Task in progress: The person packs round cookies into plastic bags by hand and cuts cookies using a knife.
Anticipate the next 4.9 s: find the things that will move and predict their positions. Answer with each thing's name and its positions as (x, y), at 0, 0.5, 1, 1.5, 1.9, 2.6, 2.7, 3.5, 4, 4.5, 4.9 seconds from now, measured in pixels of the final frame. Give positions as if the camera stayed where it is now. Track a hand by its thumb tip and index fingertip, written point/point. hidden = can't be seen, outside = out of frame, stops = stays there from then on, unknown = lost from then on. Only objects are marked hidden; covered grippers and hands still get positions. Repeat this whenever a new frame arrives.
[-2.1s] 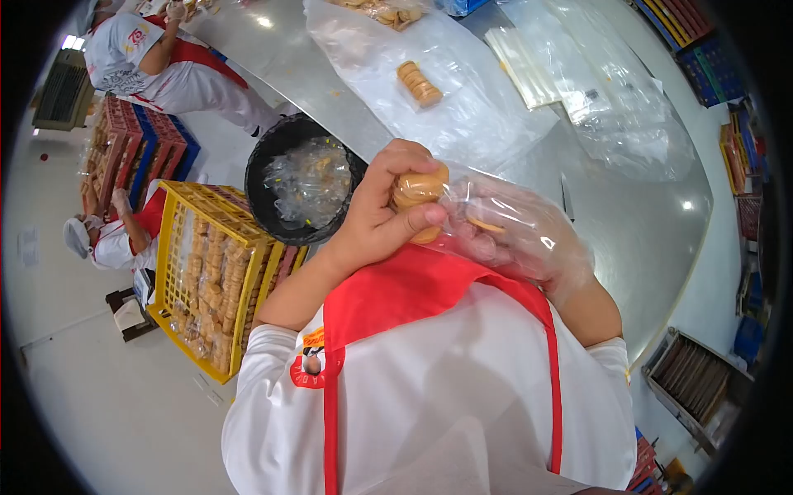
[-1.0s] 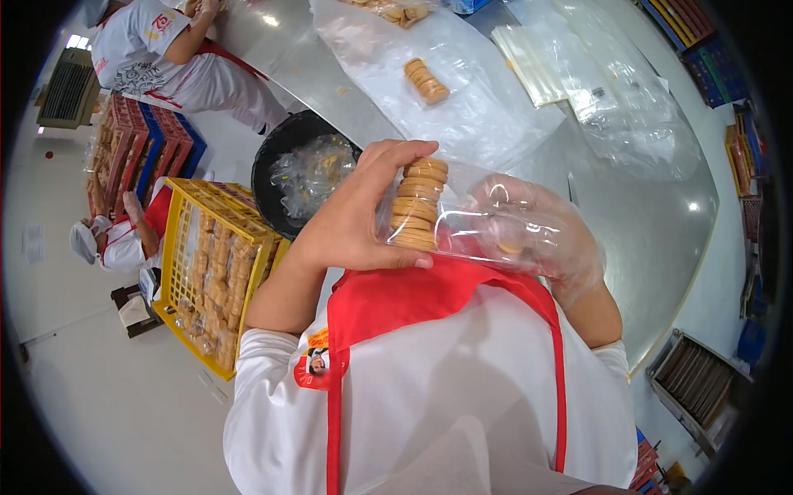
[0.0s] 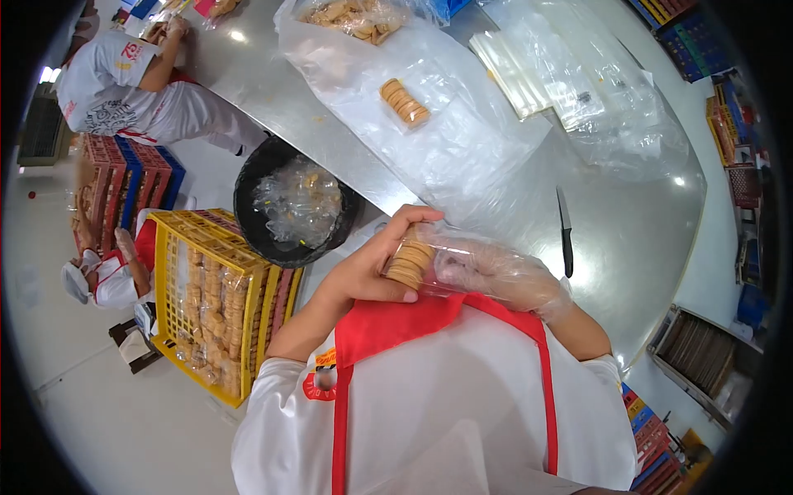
clear bag of round cookies: (414, 261) (343, 195) (317, 187) (318, 181) (314, 206) (371, 279) (366, 293) (347, 297) stops
single round cookie: (492, 187) (486, 157) (453, 140) (452, 140) (467, 150) (431, 273) (429, 289) (401, 289) (368, 282) (368, 276) (363, 283)
left hand: (414, 294)/(437, 210) (341, 217)/(343, 158) (271, 188)/(331, 146) (265, 186)/(335, 139) (255, 203)/(339, 156) (328, 263)/(395, 244) (326, 254)/(392, 242) (345, 301)/(309, 225) (337, 290)/(325, 237) (347, 291)/(333, 239) (362, 288)/(336, 244)
right hand: (444, 274)/(420, 242) (479, 159)/(468, 144) (457, 143)/(460, 131) (451, 148)/(458, 130) (463, 153)/(463, 147) (448, 283)/(391, 264) (436, 284)/(380, 274) (426, 293)/(393, 262) (394, 293)/(370, 263) (407, 305)/(378, 254) (396, 309)/(374, 256)

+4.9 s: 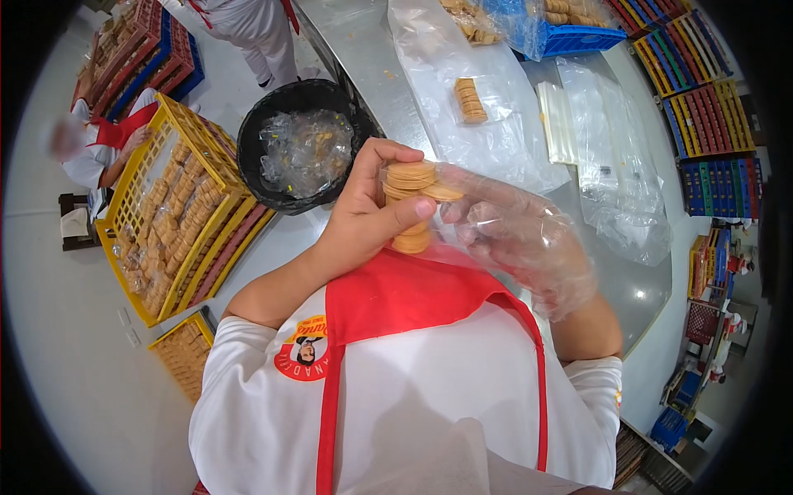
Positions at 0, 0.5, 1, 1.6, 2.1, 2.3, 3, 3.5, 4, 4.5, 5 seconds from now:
clear bag of round cookies: (411, 205) (403, 204) (405, 203) (405, 208) (425, 199) (425, 205) (417, 238) (470, 228) (455, 234) (422, 249) (451, 236)
single round cookie: (441, 193) (425, 192) (424, 189) hidden hidden hidden hidden hidden hidden hidden hidden
left hand: (426, 204)/(414, 157) (431, 207)/(405, 156) (437, 206)/(413, 155) (416, 184)/(417, 158) (433, 242)/(439, 138) (418, 260)/(456, 152) (445, 216)/(455, 209) (490, 233)/(518, 194) (490, 244)/(509, 203) (502, 186)/(494, 213) (490, 152)/(489, 153)
right hand: (480, 218)/(450, 180) (454, 224)/(435, 182) (463, 240)/(440, 204) (539, 218)/(468, 182) (552, 195)/(474, 179) (552, 189)/(478, 184) (480, 309)/(453, 240) (589, 227)/(526, 211) (571, 227)/(519, 215) (567, 209)/(477, 225) (559, 226)/(502, 215)

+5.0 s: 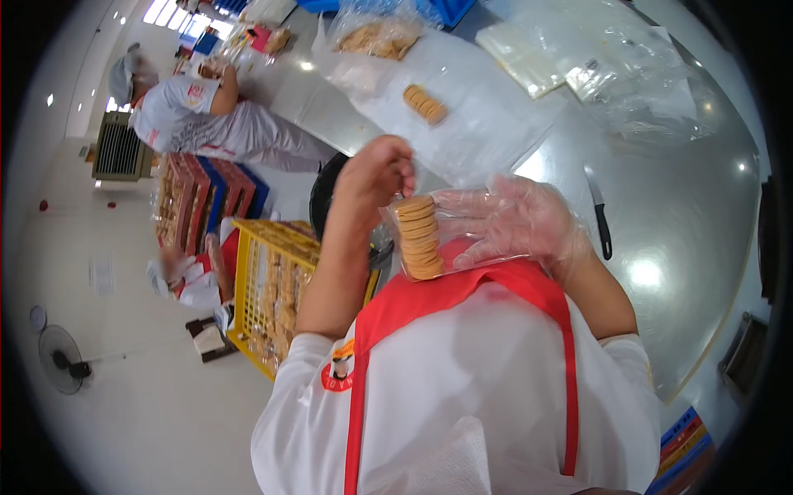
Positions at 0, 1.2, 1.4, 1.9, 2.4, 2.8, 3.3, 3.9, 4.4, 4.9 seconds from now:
clear bag of round cookies: (420, 238) (501, 140) (494, 128) stops
clear bag with yellow tape: (430, 101) (430, 101) (430, 101) (422, 106) (307, 149) (296, 185) (336, 181) (371, 207) (377, 210) (378, 214)
stack of round cookies: (425, 104) (425, 104) (425, 104) (418, 109) (314, 151) (304, 189) (326, 188) (345, 213) (354, 216) (353, 227)
left hand: (391, 158)/(410, 152) (517, 155)/(498, 92) (453, 113)/(415, 71) (432, 125)/(405, 88) (327, 187)/(275, 128) (254, 245)/(292, 153) (355, 241)/(279, 158) (357, 244)/(312, 163) (383, 236)/(332, 203) (382, 238)/(336, 200)
right hand: (498, 173)/(437, 199) (601, 243)/(593, 236) (603, 246)/(597, 238) (572, 221)/(563, 215) (523, 206)/(516, 201) (470, 201)/(469, 195) (377, 136)/(361, 121) (434, 190)/(386, 173) (453, 192)/(408, 170) (432, 205)/(411, 172)

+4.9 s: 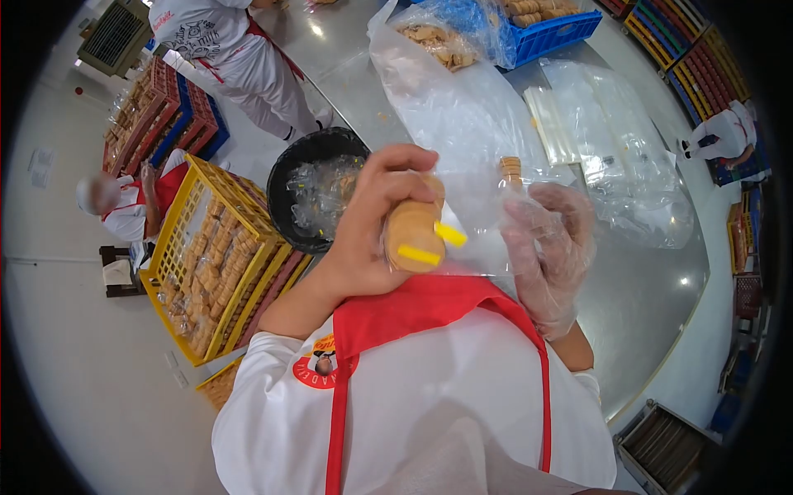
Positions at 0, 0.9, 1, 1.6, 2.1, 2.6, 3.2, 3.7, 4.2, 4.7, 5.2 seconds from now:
clear bag with yellow tape: (454, 224) (458, 225) (464, 228) (471, 233) (468, 224) (467, 232) (476, 236) (353, 185) (344, 217) (366, 215) (387, 238)
stack of round cookies: (415, 225) (433, 215) (438, 219) (446, 226) (443, 218) (443, 225) (445, 232) (337, 190) (325, 214) (344, 212) (364, 236)
small pile of round cookies: hidden hidden hidden hidden hidden hidden (469, 209) (504, 205) (489, 199) (477, 195) (477, 195)
left hand: (442, 248)/(430, 193) (409, 212)/(424, 176) (413, 215)/(427, 186) (428, 216)/(428, 192) (425, 202)/(420, 161) (425, 206)/(433, 182) (427, 200)/(436, 180) (300, 154)/(326, 144) (291, 177)/(323, 153) (325, 204)/(330, 159) (400, 306)/(334, 174)
right hand: (501, 235)/(511, 201) (482, 244)/(463, 197) (478, 243)/(468, 200) (467, 239)/(479, 201) (476, 229)/(488, 191) (468, 230)/(472, 191) (467, 236)/(477, 196) (505, 216)/(513, 199) (457, 220)/(461, 194) (455, 257)/(415, 224) (413, 289)/(381, 244)

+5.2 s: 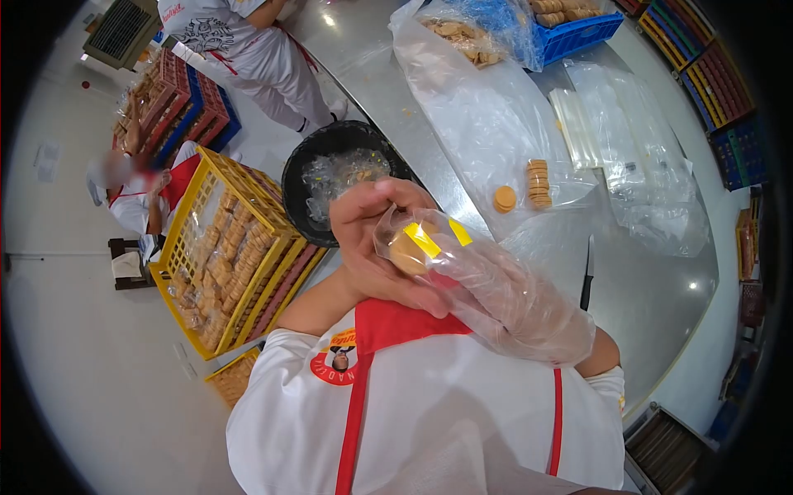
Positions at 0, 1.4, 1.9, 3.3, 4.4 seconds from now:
clear bag with yellow tape: (436, 251) (462, 264) (471, 231) (457, 236) (402, 192)
stack of round cookies: (413, 249) (446, 250) (458, 229) (462, 242) (514, 205)
left hand: (441, 318)/(388, 185) (454, 287)/(461, 225) (435, 255)/(449, 201) (432, 215)/(431, 209) (377, 205)/(368, 175)
right hand: (454, 301)/(429, 257) (459, 295)/(441, 260) (474, 268)/(472, 194) (462, 285)/(458, 209) (527, 213)/(504, 180)

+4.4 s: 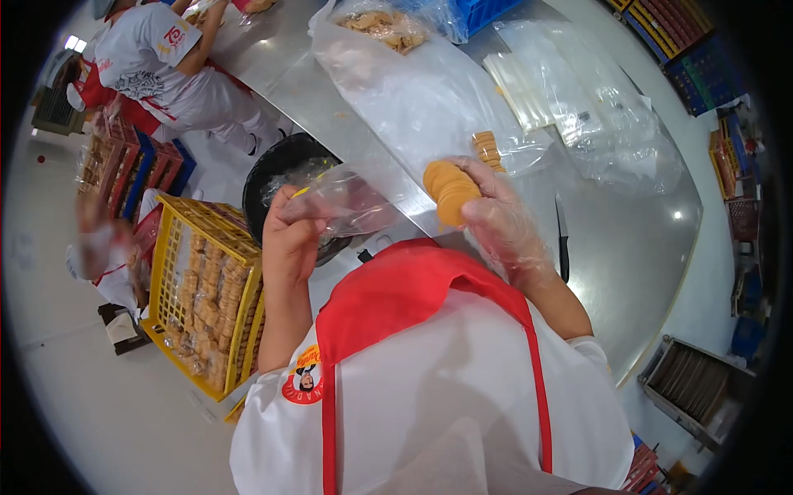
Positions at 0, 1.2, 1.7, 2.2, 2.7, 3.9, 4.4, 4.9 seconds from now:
clear bag with yellow tape: (341, 204) (270, 211) hidden hidden hidden hidden hidden hidden
stack of round cookies: (452, 193) (383, 106) (394, 116) (437, 121) (579, 205) (561, 219) (547, 213) (540, 203)
left hand: (319, 224)/(303, 196) (268, 231)/(262, 224) (306, 235)/(306, 234) (352, 260)/(354, 256) (345, 258)/(343, 252) (478, 245)/(486, 214) (526, 242)/(538, 205) (513, 236)/(543, 211)
right hand: (465, 200)/(440, 167) (382, 108)/(388, 83) (396, 125)/(398, 92) (436, 132)/(451, 95) (575, 217)/(592, 189) (547, 237)/(587, 199) (537, 244)/(561, 189) (531, 232)/(544, 181)

